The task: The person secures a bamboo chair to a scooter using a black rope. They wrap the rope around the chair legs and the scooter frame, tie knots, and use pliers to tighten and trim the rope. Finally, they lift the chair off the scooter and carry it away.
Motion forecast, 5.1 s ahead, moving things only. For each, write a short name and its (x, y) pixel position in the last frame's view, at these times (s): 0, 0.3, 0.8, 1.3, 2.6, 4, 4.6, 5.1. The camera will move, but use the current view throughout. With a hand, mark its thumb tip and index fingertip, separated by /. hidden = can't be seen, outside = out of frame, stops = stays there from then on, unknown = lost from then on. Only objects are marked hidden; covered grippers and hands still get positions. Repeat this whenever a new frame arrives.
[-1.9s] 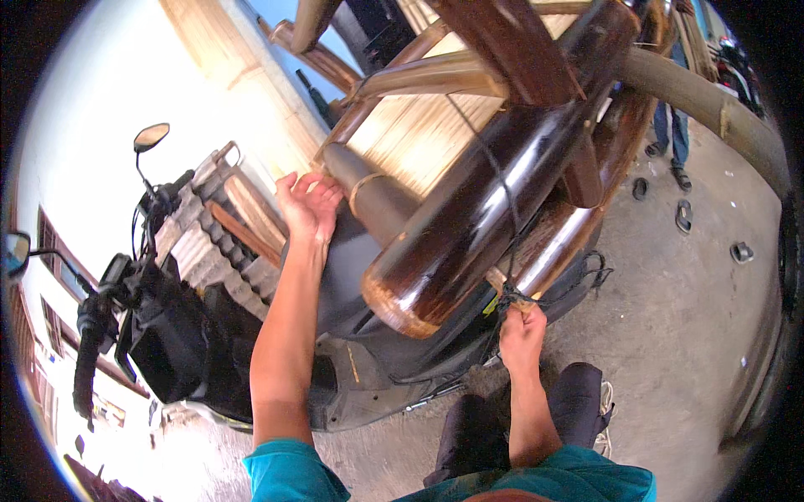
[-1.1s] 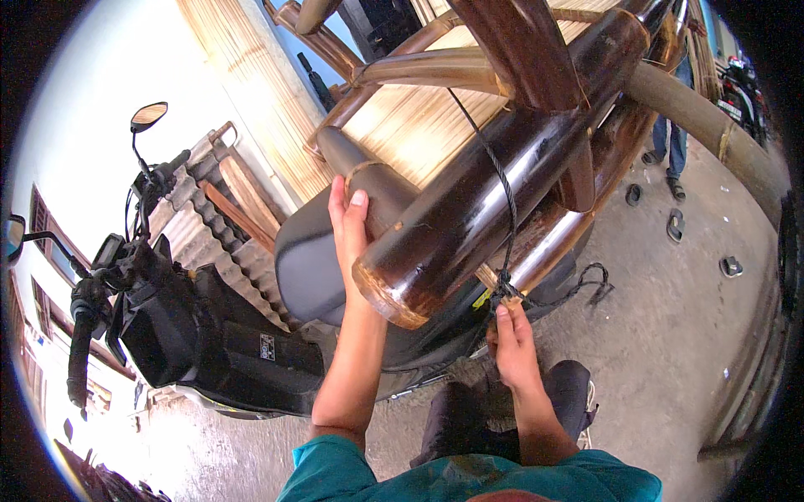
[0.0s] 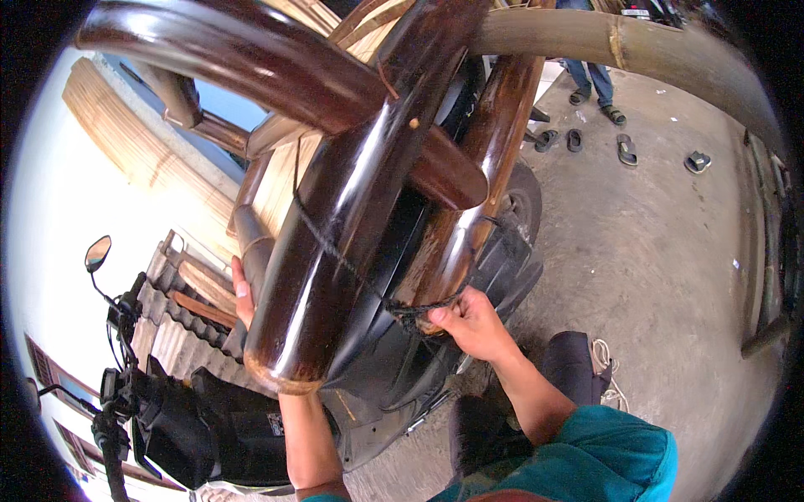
black rope: (404, 314) (404, 316) (375, 306) (375, 306) (412, 226) (448, 317) (486, 279) (528, 238)
dark brown bamboo chair: (358, 144) (361, 143) (354, 134) (353, 120) (366, 138) (391, 202) (402, 182) (394, 170)
left hand: (241, 281)/(246, 253) (232, 282)/(238, 258) (222, 276)/(226, 242) (214, 265)/(225, 236) (236, 213)/(250, 196) (210, 202)/(270, 200) (242, 207)/(290, 206) (401, 322)/(405, 319)
right hand: (431, 310)/(428, 293) (428, 312)/(427, 299) (416, 315)/(411, 302) (419, 295)/(418, 284) (481, 345)/(483, 365) (495, 386)/(505, 394) (513, 382)/(520, 396) (523, 381)/(530, 396)

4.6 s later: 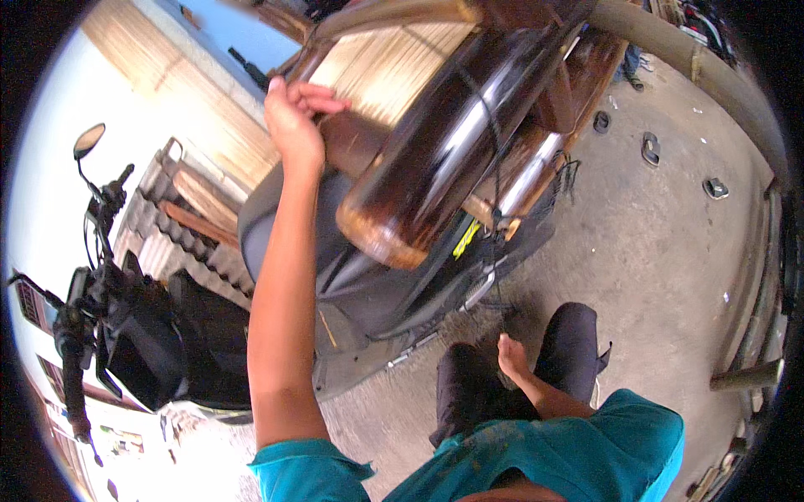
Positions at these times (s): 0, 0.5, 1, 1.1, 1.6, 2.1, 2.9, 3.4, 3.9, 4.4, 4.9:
black rope: (498, 223) (549, 192) (566, 204) (572, 212) (526, 242) (529, 252) (551, 261) (541, 217) (523, 215) (521, 251) (504, 236)
dark brown bamboo chair: (459, 88) (453, 74) (453, 74) (453, 74) (453, 74) (433, 61) (417, 71) (444, 99) (444, 99) (467, 99) (430, 148)
left hand: (276, 78)/(329, 88) (426, 232)/(429, 231) (526, 301)/(523, 288) (525, 309)/(526, 297) (527, 311)/(533, 303) (527, 314)/(535, 305) (532, 316)/(535, 307) (524, 312)/(522, 302) (314, 278)/(290, 165) (374, 275)/(389, 180) (499, 283)/(485, 277)
right hand: (505, 335)/(507, 351) (514, 336)/(517, 353) (512, 374)/(511, 364) (520, 371)/(516, 365) (354, 244)/(328, 154) (377, 214)/(372, 199) (363, 239)/(382, 185) (514, 276)/(507, 278) (507, 258)/(510, 277) (508, 295)/(513, 309) (508, 299)/(511, 313)

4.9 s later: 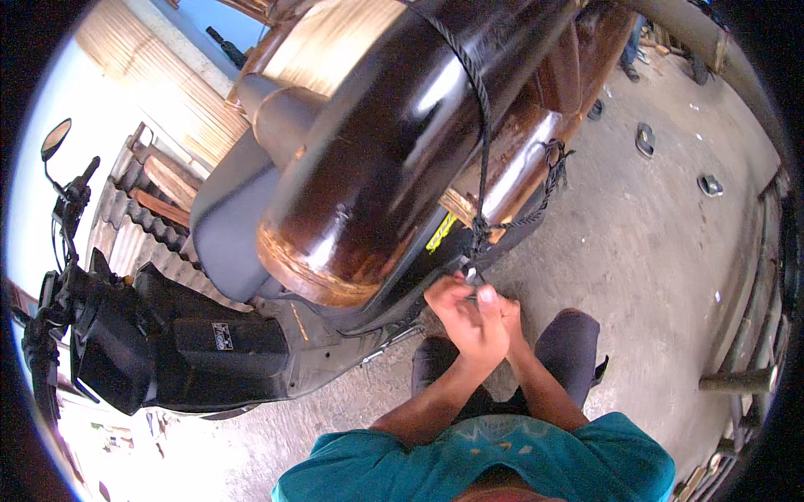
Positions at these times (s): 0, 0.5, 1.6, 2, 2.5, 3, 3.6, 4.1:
black rope: (480, 232) (486, 254) (492, 222) (469, 233) (464, 236) (380, 304) (384, 313) (363, 319)
left hand: (470, 292)/(453, 285) (484, 290)/(492, 296) (480, 289)/(480, 278) (476, 258)/(492, 277) (472, 285)/(489, 298) (463, 302)/(470, 303) (474, 310)/(471, 315) (463, 316)/(462, 320)
right hand: (485, 299)/(488, 313) (477, 318)/(477, 315) (487, 286)/(486, 295) (523, 391)/(519, 415) (485, 318)/(480, 310) (455, 318)/(456, 310) (459, 327)/(463, 322) (459, 331)/(456, 327)

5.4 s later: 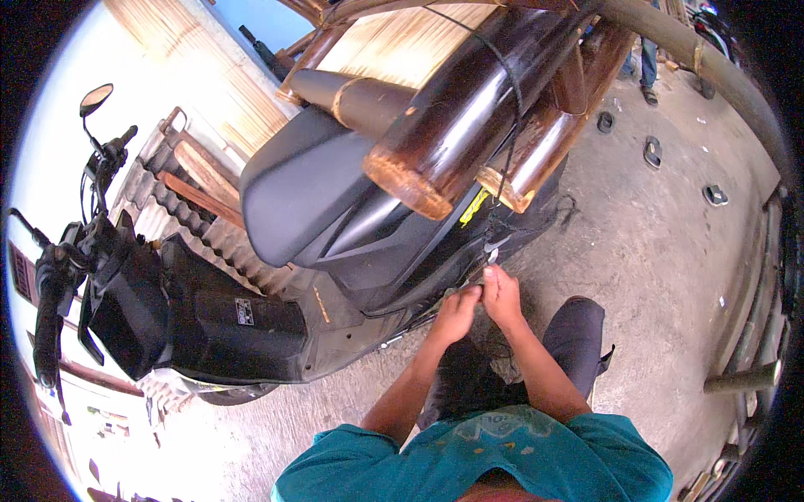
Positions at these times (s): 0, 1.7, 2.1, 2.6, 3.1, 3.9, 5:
black rope: (496, 220) (408, 259) (382, 245) (370, 236) (371, 227) (355, 229) (432, 232)
left hand: (470, 287)/(478, 288) (474, 296)/(464, 289) (452, 287)/(443, 285) (449, 285)/(433, 293) (445, 281)/(435, 287) (449, 283)/(433, 292) (456, 281)/(445, 282)
right hand: (487, 271)/(485, 278) (454, 318)/(452, 310) (442, 303)/(434, 312) (492, 302)/(478, 309) (463, 310)/(451, 313) (460, 273)/(464, 271) (470, 262)/(470, 262)

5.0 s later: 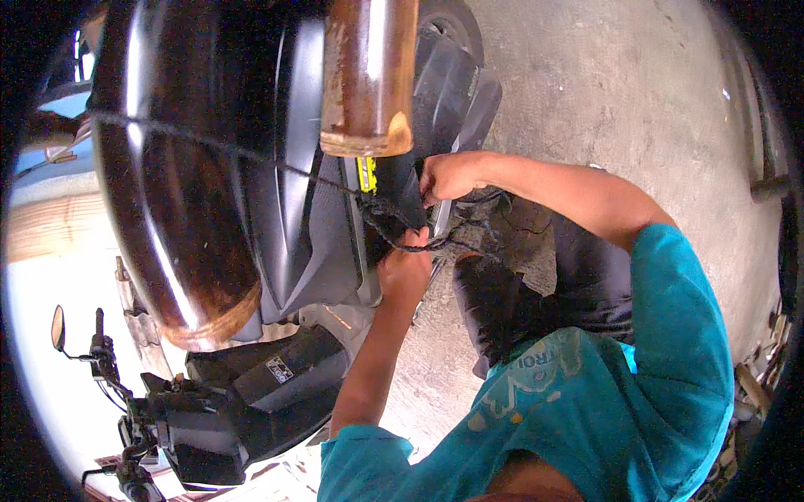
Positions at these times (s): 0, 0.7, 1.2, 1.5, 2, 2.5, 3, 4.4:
black rope: (368, 201) (373, 185) (380, 181) (379, 195) (373, 202) (479, 152) (472, 120) (500, 154)
left hand: (424, 234)/(417, 239) (428, 246)/(443, 246) (440, 289)/(440, 280) (456, 283)/(450, 277) (436, 243)/(435, 240) (436, 233)/(438, 233) (439, 229)/(440, 229) (443, 234)/(444, 228)
right hand: (427, 204)/(429, 202) (461, 314)/(458, 311) (438, 251)/(429, 258) (426, 255)/(427, 264) (445, 223)/(448, 218) (456, 187)/(456, 181) (450, 153)/(437, 177) (470, 133)/(468, 135)

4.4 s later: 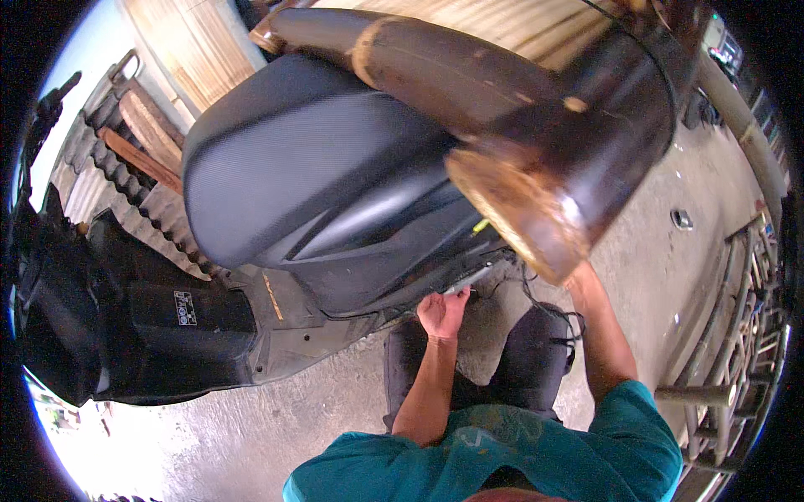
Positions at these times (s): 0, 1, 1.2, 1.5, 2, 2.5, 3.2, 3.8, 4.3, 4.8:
black rope: (524, 267) (491, 232) (488, 235) (487, 216) (486, 218) (493, 217) (476, 208) (470, 200) (473, 210) (501, 218)
left hand: (426, 294)/(431, 290) (458, 296)/(458, 278) (433, 280)/(437, 265) (431, 272)/(436, 259) (432, 278)/(435, 262) (439, 278)/(442, 262) (441, 296)/(436, 288) (432, 330)/(436, 328) (440, 332)/(436, 325) (455, 275)/(459, 251)
right hand: (523, 240)/(514, 239) (456, 369)/(451, 357) (475, 350)/(466, 340) (492, 237)/(496, 227) (449, 256)/(467, 247) (473, 277)/(481, 260) (426, 369)/(429, 380) (439, 381)/(444, 390) (454, 325)/(455, 322) (496, 254)/(497, 245)

